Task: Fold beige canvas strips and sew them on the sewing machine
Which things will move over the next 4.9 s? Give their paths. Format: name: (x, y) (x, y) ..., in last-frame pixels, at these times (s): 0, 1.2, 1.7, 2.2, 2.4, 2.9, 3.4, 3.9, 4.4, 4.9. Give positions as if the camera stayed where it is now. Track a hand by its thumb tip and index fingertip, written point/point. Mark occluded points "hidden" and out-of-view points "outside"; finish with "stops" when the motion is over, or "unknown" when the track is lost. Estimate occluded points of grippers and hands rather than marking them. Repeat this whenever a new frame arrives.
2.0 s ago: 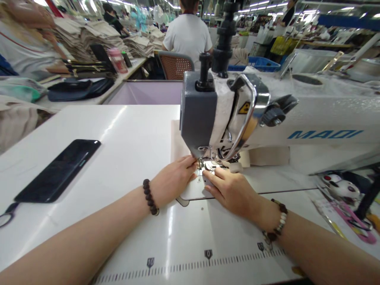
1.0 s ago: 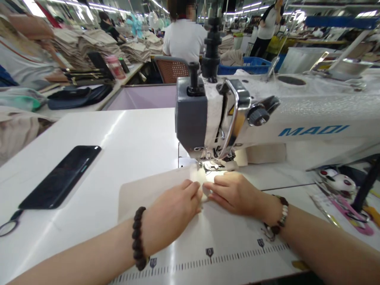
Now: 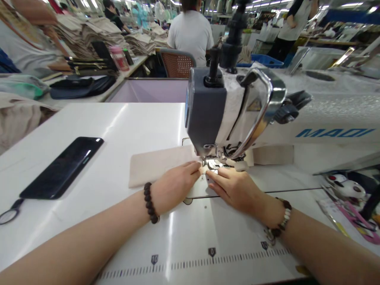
beige canvas piece: (163, 165) (166, 164) (188, 167) (187, 156) (186, 155) (187, 153) (185, 150) (183, 144) (179, 142) (162, 185)
left hand: (196, 175)/(205, 175) (145, 150)/(152, 137) (197, 194)/(201, 186) (200, 182)/(200, 176) (200, 181)/(200, 176) (199, 179)/(200, 174) (197, 181)/(201, 180) (200, 172)/(202, 167) (200, 174)/(202, 166) (208, 205)/(202, 199)
right hand: (211, 184)/(208, 176) (212, 185)/(208, 177) (214, 188)/(212, 186) (212, 187)/(208, 181) (212, 187)/(208, 181) (211, 185)/(208, 179) (209, 186)/(206, 177) (210, 184)/(206, 175) (214, 182)/(208, 176) (216, 194)/(212, 191)

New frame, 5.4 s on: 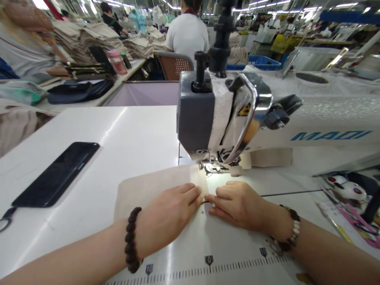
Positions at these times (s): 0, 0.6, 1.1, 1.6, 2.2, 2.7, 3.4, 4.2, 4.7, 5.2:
beige canvas piece: (156, 192) (159, 165) (160, 161) (160, 108) hidden hidden hidden hidden hidden hidden
beige canvas piece: (264, 158) (264, 158) (264, 158) (264, 158) hidden hidden (247, 155) (266, 156) (268, 266) (186, 228)
left hand: (198, 206)/(204, 203) (193, 179)/(202, 176) (193, 176)/(199, 168) (174, 164)/(180, 152) (177, 168)/(184, 160) (177, 168)/(183, 159) (177, 169)/(183, 159) (179, 169)/(185, 161) (214, 277)/(226, 281) (146, 241)/(145, 249)
right hand: (209, 209)/(209, 202) (207, 187)/(204, 178) (208, 187)/(204, 178) (220, 180)/(220, 175) (244, 163)/(241, 163) (242, 165)/(242, 164) (249, 159)/(247, 164) (269, 151)/(261, 154) outside (242, 242)/(234, 237)

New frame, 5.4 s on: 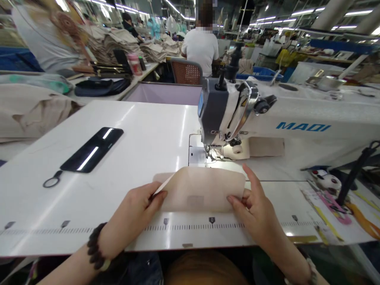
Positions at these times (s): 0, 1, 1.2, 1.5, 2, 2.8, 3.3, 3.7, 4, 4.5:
beige canvas piece: (201, 189) (191, 199) (190, 198) (190, 198) (190, 198) (188, 197) (188, 196) (189, 198) (192, 198) (190, 195)
left hand: (165, 192)/(160, 203) (156, 201)/(163, 192) (154, 202)/(162, 194) (154, 203)/(163, 194) (154, 203)/(162, 195) (158, 204)/(160, 191) (157, 202)/(160, 190) (157, 202)/(161, 189) (162, 206)/(184, 200) (197, 211)/(191, 188)
right hand: (233, 194)/(238, 170) (224, 202)/(219, 195) (222, 202)/(218, 196) (223, 205)/(219, 197) (222, 206)/(218, 198) (223, 197)/(217, 197) (223, 197)/(217, 194) (224, 199)/(226, 188) (221, 196)/(212, 187) (198, 209)/(194, 191)

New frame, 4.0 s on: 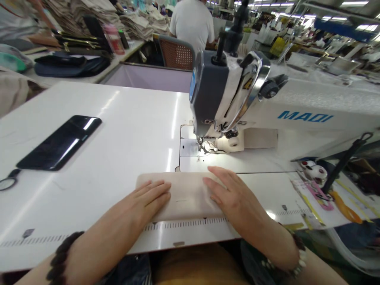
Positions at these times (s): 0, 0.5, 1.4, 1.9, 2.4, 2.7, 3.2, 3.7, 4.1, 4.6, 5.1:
beige canvas piece: (183, 196) (183, 191) (187, 155) (185, 139) (185, 137) (185, 135) (184, 134) (182, 127) (181, 126) (179, 128) (160, 157)
left hand: (148, 206)/(174, 198) (188, 208)/(182, 183) (186, 157)/(186, 148) (195, 158)/(194, 149) (196, 155)/(195, 147) (194, 153)/(194, 146) (193, 160)/(192, 165) (197, 153)/(196, 153) (196, 153)/(196, 151) (196, 153)/(197, 152) (196, 177)/(194, 175)
right hand: (214, 191)/(204, 182) (190, 205)/(186, 187) (208, 176)/(197, 172) (209, 167)/(201, 164) (211, 164)/(200, 161) (211, 163)/(201, 159) (210, 165)/(201, 160) (212, 161)/(201, 153) (212, 162)/(201, 154) (212, 161)/(202, 155) (214, 168)/(204, 169)

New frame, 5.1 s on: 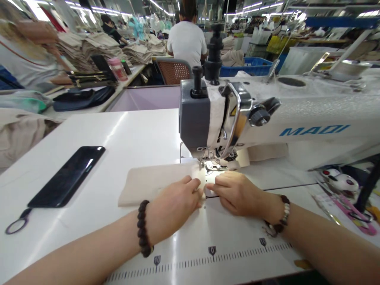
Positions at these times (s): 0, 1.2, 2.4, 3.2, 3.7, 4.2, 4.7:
beige canvas piece: (160, 183) (163, 164) (174, 176) (184, 160) (184, 158) (184, 158) (181, 149)
right hand: (218, 191)/(209, 191) (215, 184)/(204, 175) (220, 184)/(207, 179) (215, 187)/(207, 185) (215, 185)/(207, 184) (214, 188)/(207, 188) (216, 182)/(205, 177)

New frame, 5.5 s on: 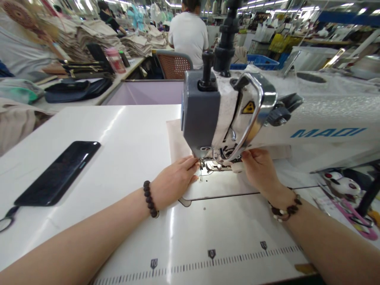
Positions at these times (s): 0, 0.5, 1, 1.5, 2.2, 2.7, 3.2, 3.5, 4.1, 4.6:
beige canvas piece: (179, 144) (178, 146) (156, 189) (156, 188) (161, 166) (160, 160) (173, 118) (169, 114) stops
beige canvas piece: (277, 153) (277, 153) (277, 153) (277, 153) (277, 153) (277, 153) (277, 153) (271, 155) (258, 160) outside
left hand: (199, 175)/(201, 169) (199, 178)/(199, 171) (205, 203)/(196, 200) (200, 204)/(201, 205) (195, 178)/(203, 174) (195, 174)/(202, 168) (178, 160)/(184, 151) (180, 164)/(183, 159) (181, 165)/(186, 158) (238, 278)/(242, 267)

